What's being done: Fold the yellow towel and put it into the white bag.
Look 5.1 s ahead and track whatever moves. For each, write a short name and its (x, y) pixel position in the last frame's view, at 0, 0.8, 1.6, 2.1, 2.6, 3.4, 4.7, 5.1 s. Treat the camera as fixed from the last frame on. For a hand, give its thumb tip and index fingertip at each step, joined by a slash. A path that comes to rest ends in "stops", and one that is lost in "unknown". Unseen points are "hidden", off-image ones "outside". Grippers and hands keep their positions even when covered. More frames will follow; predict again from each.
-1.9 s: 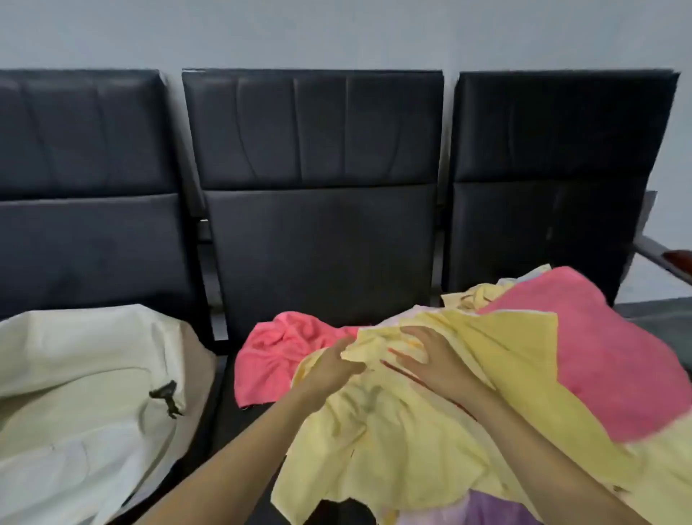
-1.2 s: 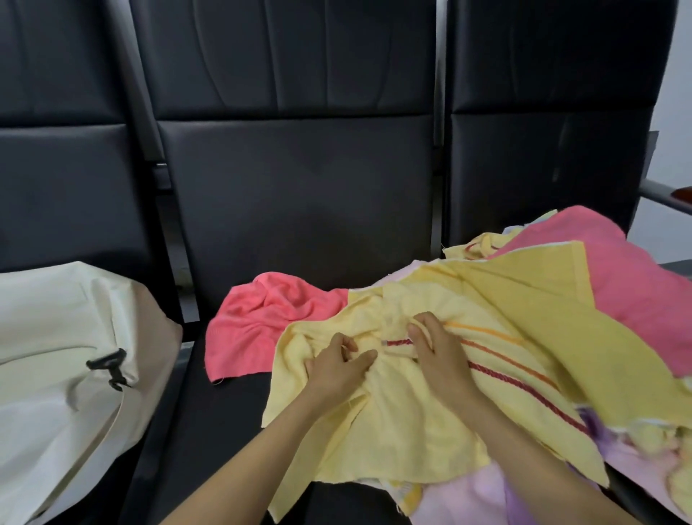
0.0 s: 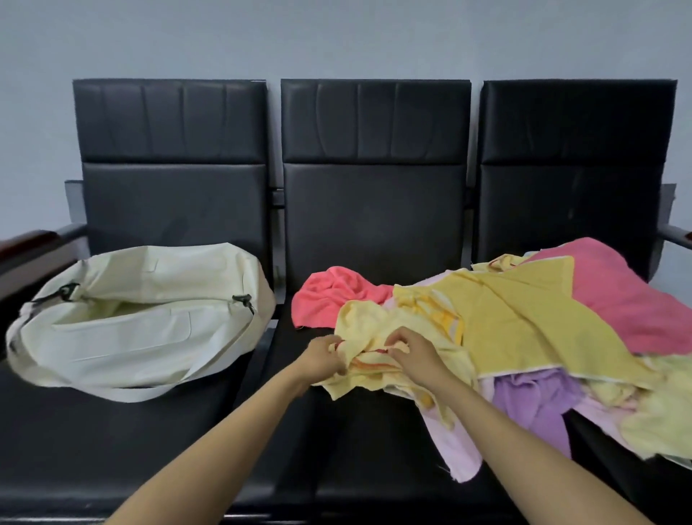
pale yellow towel with red stripes: (381, 350) (363, 355) (370, 352) (369, 360) (358, 367) (355, 371) (339, 317) (346, 392)
left hand: (345, 372)/(348, 347) (333, 392)/(325, 381) (342, 385)/(339, 371) (353, 400)/(354, 377) (341, 384)/(335, 366) (337, 373)/(325, 362) (285, 330)/(284, 335) (287, 452)/(287, 433)
right hand: (391, 350)/(387, 346) (395, 360)/(395, 361) (400, 372)/(397, 361) (392, 387)/(405, 379) (376, 403)/(385, 381) (404, 360)/(396, 355) (406, 327)/(396, 322) (418, 438)/(425, 420)

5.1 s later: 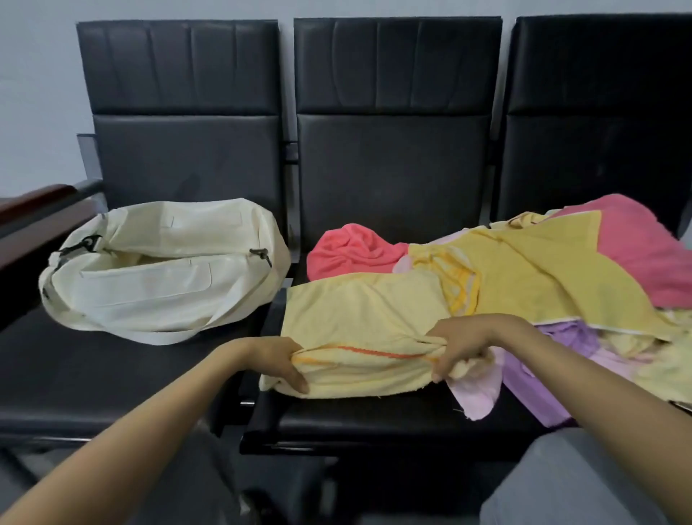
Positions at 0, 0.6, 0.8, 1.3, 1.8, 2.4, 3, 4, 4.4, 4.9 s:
pale yellow towel with red stripes: (364, 338) (360, 337) (359, 334) (363, 338) (366, 337) (382, 365) (383, 362) (384, 346) (410, 314) (412, 267)
left hand: (308, 391)/(307, 375) (339, 328)/(332, 327) (345, 294)/(341, 299) (347, 345)/(345, 342) (334, 293)/(332, 301) (337, 330)/(317, 333) (298, 294)/(301, 297) (310, 272)/(308, 276) (314, 230)/(329, 235) (276, 129)/(283, 140)
right hand: (434, 380)/(441, 364) (370, 338)/(362, 318) (345, 309)/(342, 302) (371, 341)/(391, 345) (384, 314)/(380, 305) (414, 328)/(416, 326) (413, 275)/(414, 277) (449, 264)/(459, 260) (502, 212)/(518, 210) (566, 145)/(567, 134)

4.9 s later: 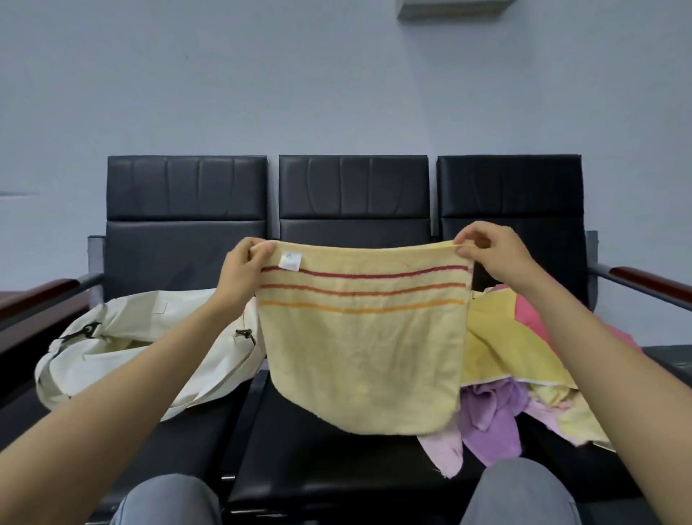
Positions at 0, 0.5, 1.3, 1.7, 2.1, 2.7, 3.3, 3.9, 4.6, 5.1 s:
pale yellow towel with red stripes: (365, 333) (369, 331) (345, 280) (359, 376) (358, 425) (347, 429) (362, 423) (365, 426) (356, 423) (345, 412)
left hand: (269, 242)/(274, 249) (276, 254)/(271, 254) (270, 234)/(279, 237) (263, 347)/(272, 351) (271, 388)/(280, 400) (294, 407)/(279, 393) (326, 397)/(333, 391) (335, 385)/(341, 388) (314, 408)/(315, 399) (302, 393)/(299, 382)
right hand: (456, 248)/(455, 242) (460, 240)/(460, 240) (434, 231)/(431, 229) (425, 323)/(423, 328) (419, 366)/(419, 368) (375, 393)/(368, 382) (349, 380)/(347, 397) (352, 404)/(351, 392) (336, 379)/(329, 379) (371, 395)/(369, 388)

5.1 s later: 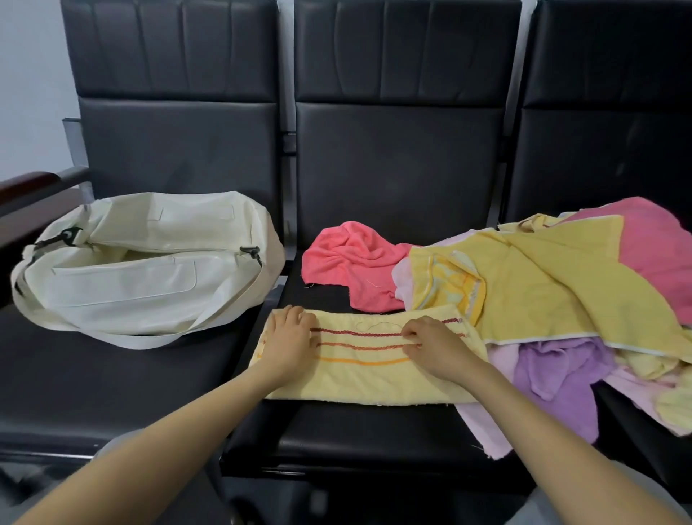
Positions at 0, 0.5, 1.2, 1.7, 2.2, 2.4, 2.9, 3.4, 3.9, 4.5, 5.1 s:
pale yellow towel with red stripes: (368, 357) (364, 358) (362, 361) (364, 359) (376, 355) (373, 356) (377, 362) (366, 359) (375, 356) (430, 366) (426, 360)
left hand: (316, 331)/(314, 316) (432, 327)/(430, 297) (431, 345)/(426, 329) (439, 330)/(429, 316) (451, 304)/(458, 303) (469, 307)/(475, 298) (378, 345)/(375, 333) (305, 331)/(288, 319) (316, 307)/(316, 309) (441, 314)/(441, 318) (411, 347)/(379, 346)
right hand: (402, 342)/(400, 331) (447, 329)/(444, 316) (443, 344)/(428, 324) (465, 298)/(466, 306) (459, 308)/(475, 316) (474, 311)/(475, 315) (457, 326)/(453, 301) (419, 337)/(417, 322) (382, 371)/(372, 340) (447, 327)/(443, 330) (432, 353)/(430, 326)

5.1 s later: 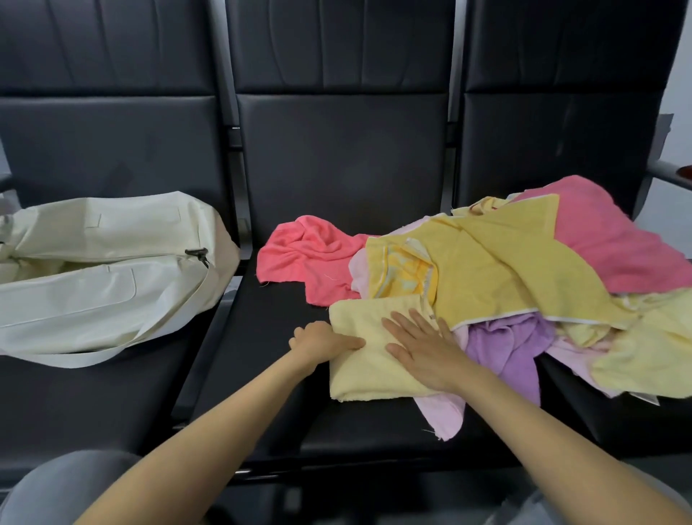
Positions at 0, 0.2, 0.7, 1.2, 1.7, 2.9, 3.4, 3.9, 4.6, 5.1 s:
pale yellow towel with red stripes: (381, 350) (378, 342) (349, 276) (341, 245) (287, 234) hidden (87, 269) (78, 266) stops
left hand: (364, 338)/(335, 340) (374, 316)/(375, 318) (344, 234)/(335, 241) (320, 230)/(305, 194) (267, 262)/(256, 219) unknown
right hand: (384, 342)/(383, 315) (389, 324)/(397, 302) (404, 244)/(369, 261) (369, 233)/(357, 220) (320, 255)/(312, 204) unknown

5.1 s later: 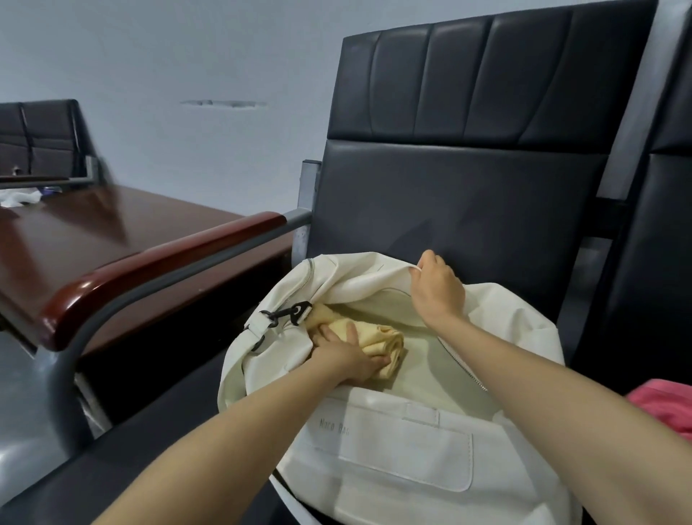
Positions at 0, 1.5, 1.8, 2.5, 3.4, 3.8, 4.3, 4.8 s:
pale yellow towel with red stripes: (357, 340) (359, 329) (374, 336) (376, 348) stops
white bag: (395, 390) (390, 392) (397, 400) outside stops
right hand: (418, 264)/(423, 267) (384, 350)/(367, 331) (443, 339)/(420, 309) unknown

